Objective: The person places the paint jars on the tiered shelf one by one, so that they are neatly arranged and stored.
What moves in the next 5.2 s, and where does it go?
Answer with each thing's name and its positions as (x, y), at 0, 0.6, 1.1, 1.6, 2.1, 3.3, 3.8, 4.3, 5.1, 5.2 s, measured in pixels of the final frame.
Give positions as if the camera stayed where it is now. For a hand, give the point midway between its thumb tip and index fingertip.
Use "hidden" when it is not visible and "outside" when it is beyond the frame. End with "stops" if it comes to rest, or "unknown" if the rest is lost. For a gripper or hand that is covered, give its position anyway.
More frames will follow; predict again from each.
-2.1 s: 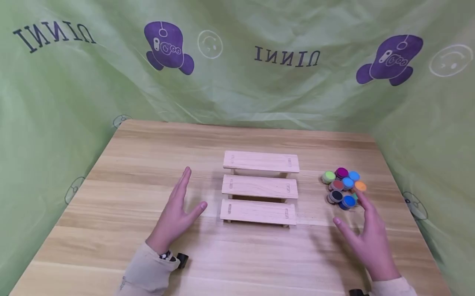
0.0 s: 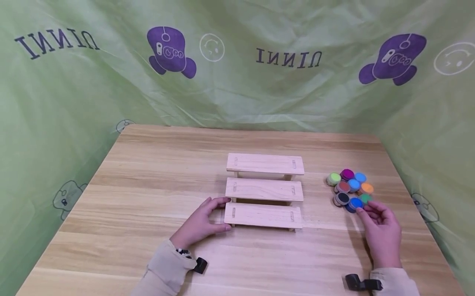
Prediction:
dark blue paint jar: (355, 205) (355, 205) (355, 205) (357, 205) (363, 204) (355, 197) (346, 194) (334, 189) (319, 181) (317, 180)
right hand: (365, 205) (361, 204) (360, 205) (363, 205) (368, 204) (360, 197) (350, 193) (338, 189) (324, 182) (322, 181)

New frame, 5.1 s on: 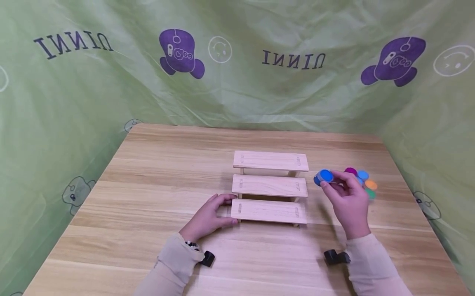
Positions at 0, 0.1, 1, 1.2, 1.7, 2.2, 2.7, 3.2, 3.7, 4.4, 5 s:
dark blue paint jar: (324, 177) (322, 176) (302, 170) (299, 168) (289, 164) (277, 159) (266, 157) (257, 156) (249, 155) (244, 155) (244, 154)
right hand: (328, 179) (326, 177) (304, 170) (301, 169) (291, 164) (279, 160) (268, 157) (259, 156) (250, 155) (245, 154) (251, 156)

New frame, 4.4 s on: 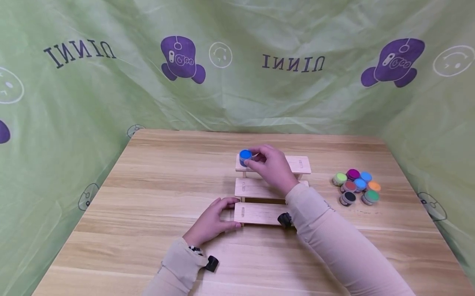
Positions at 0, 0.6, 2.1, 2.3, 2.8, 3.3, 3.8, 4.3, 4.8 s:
right hand: (247, 157) (253, 159) (278, 166) (281, 168) (293, 175) (303, 179) (315, 185) (328, 190) (342, 187)

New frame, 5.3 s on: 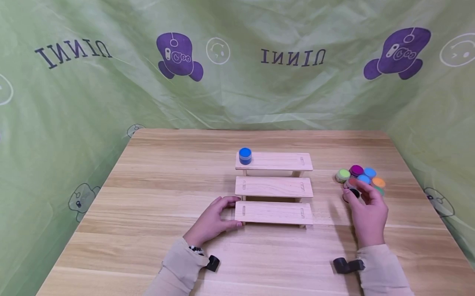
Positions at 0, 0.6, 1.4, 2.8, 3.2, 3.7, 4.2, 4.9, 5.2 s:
black paint jar: (353, 195) (353, 195) (351, 195) (353, 193) (350, 191) (347, 190) (340, 185) (326, 182) (321, 179)
right hand: (353, 184) (356, 188) (354, 193) (355, 191) (351, 189) (348, 188) (341, 184) (327, 179) (321, 177)

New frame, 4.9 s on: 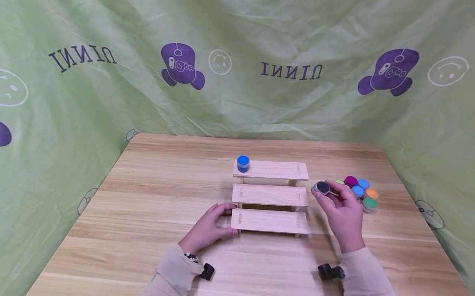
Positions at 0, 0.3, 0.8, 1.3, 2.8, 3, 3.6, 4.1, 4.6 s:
black paint jar: (321, 189) (316, 186) (309, 182) (302, 177) (281, 168) (279, 167) (275, 165) stops
right hand: (322, 187) (317, 186) (309, 182) (301, 177) (280, 166) (278, 166) (275, 164) stops

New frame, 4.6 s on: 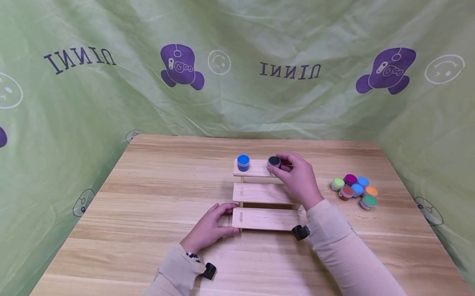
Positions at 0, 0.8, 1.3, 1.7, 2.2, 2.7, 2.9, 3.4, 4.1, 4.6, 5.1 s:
right hand: (273, 163) (273, 163) (275, 164) (282, 166) (294, 168) (302, 169) (303, 169) (315, 169) (336, 169) (354, 170) (370, 172)

